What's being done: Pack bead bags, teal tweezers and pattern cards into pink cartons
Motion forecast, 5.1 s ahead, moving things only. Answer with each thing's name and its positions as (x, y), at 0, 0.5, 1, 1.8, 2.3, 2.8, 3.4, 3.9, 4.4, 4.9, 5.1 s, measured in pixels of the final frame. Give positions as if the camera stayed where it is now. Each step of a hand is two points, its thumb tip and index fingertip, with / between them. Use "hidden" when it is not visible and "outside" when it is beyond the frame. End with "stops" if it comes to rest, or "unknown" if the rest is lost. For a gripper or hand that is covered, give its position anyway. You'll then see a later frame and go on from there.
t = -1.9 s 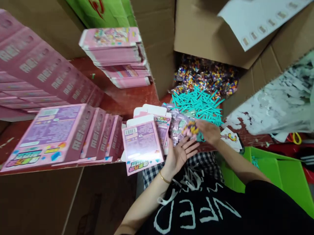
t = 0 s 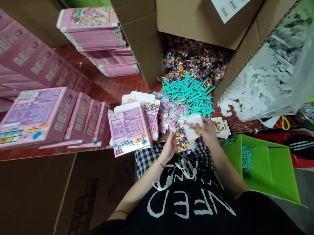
pink carton: (130, 131) (130, 131) (130, 131) (132, 133) (134, 131) (149, 178) (159, 179) (133, 176) (7, 119) stops
pink carton: (151, 114) (151, 114) (151, 114) (151, 114) (151, 114) (151, 114) (151, 114) (151, 114) (140, 124) (128, 135) (137, 163)
bag of colourful beads: (182, 140) (176, 149) hidden hidden hidden hidden hidden hidden hidden hidden hidden
white pattern card: (193, 126) (176, 136) (172, 139) (120, 106) hidden hidden hidden hidden hidden hidden hidden
teal tweezers: hidden (194, 110) (173, 131) (124, 102) hidden hidden hidden hidden hidden hidden hidden
left hand: (177, 133)/(181, 133) (176, 138)/(175, 134) (174, 141)/(170, 132) (136, 134)/(105, 125) (135, 136)/(106, 127) (129, 171)/(118, 165) (129, 165)/(136, 163) (94, 191)/(83, 170) outside (124, 147)/(97, 128) (115, 178)/(129, 176)
right hand: (199, 124)/(203, 119) (192, 108)/(195, 107) (165, 131)/(168, 121) (118, 108)/(125, 101) (129, 113)/(132, 108) (142, 166)/(149, 157) (153, 153)/(154, 151) (164, 145)/(163, 129) (147, 124)/(149, 123) (92, 138)/(110, 131) (104, 160)/(100, 148)

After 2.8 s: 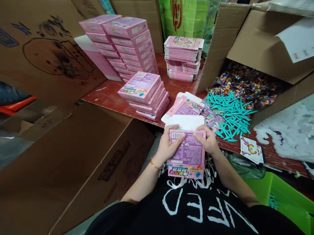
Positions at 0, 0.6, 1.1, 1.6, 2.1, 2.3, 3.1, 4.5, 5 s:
pink carton: (186, 151) (190, 159) (176, 145) (136, 81) stops
pink carton: (186, 107) (186, 107) (186, 107) (183, 111) (183, 106) (194, 116) (211, 157) (218, 153) (231, 126)
left hand: (182, 136)/(175, 130) (182, 133)/(183, 136) (165, 135)/(159, 121) (132, 62)/(122, 52) (185, 119)/(174, 101) (187, 129)/(188, 136) (206, 132)/(201, 128) (214, 138)/(206, 135) (201, 141)/(187, 100)
right hand: (193, 136)/(196, 134) (199, 133)/(196, 134) (206, 133)/(207, 122) (195, 114)/(195, 115) (182, 102)/(186, 104) (197, 111)/(199, 104) (217, 136)/(216, 135) (228, 159)/(222, 137) (275, 144)/(263, 134)

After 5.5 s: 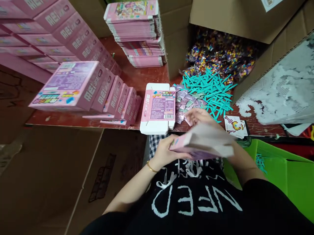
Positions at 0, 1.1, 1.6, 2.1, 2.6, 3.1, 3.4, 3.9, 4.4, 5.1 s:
pink carton: (201, 144) (150, 136) (161, 127) (152, 111) stops
bag of colourful beads: hidden hidden hidden (236, 71) (214, 90) (202, 133) (199, 131) (197, 127) (191, 121) (195, 130)
white pattern card: (235, 125) (235, 125) (235, 125) (235, 125) (235, 125) (233, 123) (234, 123) (266, 83) (237, 96) (192, 116)
left hand: (190, 157)/(184, 143) (150, 128)/(144, 123) (157, 125)/(150, 120) (153, 107)/(140, 96) (189, 117)/(194, 114) (205, 133)/(205, 135) (202, 129)/(201, 132) (202, 128)/(199, 125) (190, 118)/(191, 120) (195, 125)/(193, 121)

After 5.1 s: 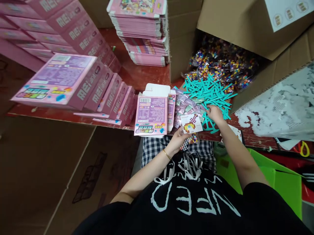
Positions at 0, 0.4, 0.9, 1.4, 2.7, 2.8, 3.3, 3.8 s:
pink carton: (151, 115) (151, 115) (151, 115) (153, 117) (151, 120) (151, 138) (178, 169) (178, 171)
white pattern card: (191, 123) (190, 120) (180, 122) (154, 81) hidden hidden hidden hidden
teal tweezers: (207, 111) (195, 125) (185, 128) (158, 87) (157, 110) (157, 113) hidden hidden
left hand: (194, 134)/(191, 128) (194, 129)/(191, 124) (187, 137)/(183, 121) (155, 125)/(133, 108) (143, 130)/(126, 117) (134, 140)/(111, 123) (166, 151)/(160, 143) (167, 153)/(163, 146)
right hand: (208, 110)/(207, 107) (201, 128)/(195, 124) (186, 123)/(191, 104) (153, 80)/(160, 76) (158, 118)/(162, 102) (157, 129)/(164, 105) (182, 147)/(184, 148) (180, 149)/(180, 143)

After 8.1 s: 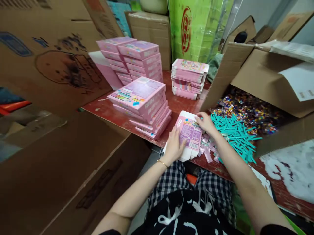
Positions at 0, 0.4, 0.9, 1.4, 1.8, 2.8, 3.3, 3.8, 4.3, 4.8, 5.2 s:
pink carton: (187, 134) (192, 143) (213, 188) (210, 196) (212, 195) (206, 184) (204, 180) (203, 167) (187, 144) stops
bag of colourful beads: hidden hidden hidden hidden hidden hidden hidden hidden (223, 104) (236, 108) (224, 165)
small lilac packet: hidden hidden hidden hidden hidden (224, 136) (213, 136) hidden hidden hidden hidden
left hand: (187, 141)/(182, 129) (192, 148)/(181, 126) (213, 186)/(210, 171) (215, 170)/(206, 159) (217, 170)/(212, 167) (204, 201)/(198, 174) (204, 185)/(197, 164) (209, 165)/(200, 150) (182, 139)/(177, 126) unknown
right hand: (194, 119)/(195, 116) (199, 124)/(200, 130) (229, 172)/(239, 160) (227, 173)/(226, 165) (229, 171)/(224, 169) (220, 134)/(220, 138) (212, 135)/(213, 134) (223, 133)/(218, 132) (216, 105)/(218, 103) (239, 113)/(236, 108) (233, 186)/(237, 169)

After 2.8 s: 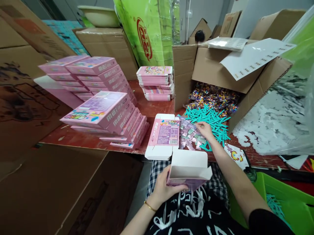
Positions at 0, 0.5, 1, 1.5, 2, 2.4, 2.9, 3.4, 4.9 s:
pink carton: (189, 173) (187, 171) (181, 159) (164, 144) stops
bag of colourful beads: hidden hidden hidden (192, 99) (200, 99) (199, 150) (204, 151) (206, 156) (204, 162)
left hand: (186, 188)/(176, 167) (184, 175)/(176, 158) (181, 155)/(174, 145) (156, 140)/(149, 130) unknown
right hand: (191, 125)/(194, 129) (189, 129)/(190, 127) (187, 123)/(184, 124) (186, 101)/(188, 99) (203, 103)/(200, 99) (205, 165)/(206, 150) (213, 144)/(207, 142) (212, 146)/(217, 155) (240, 142)/(243, 145)

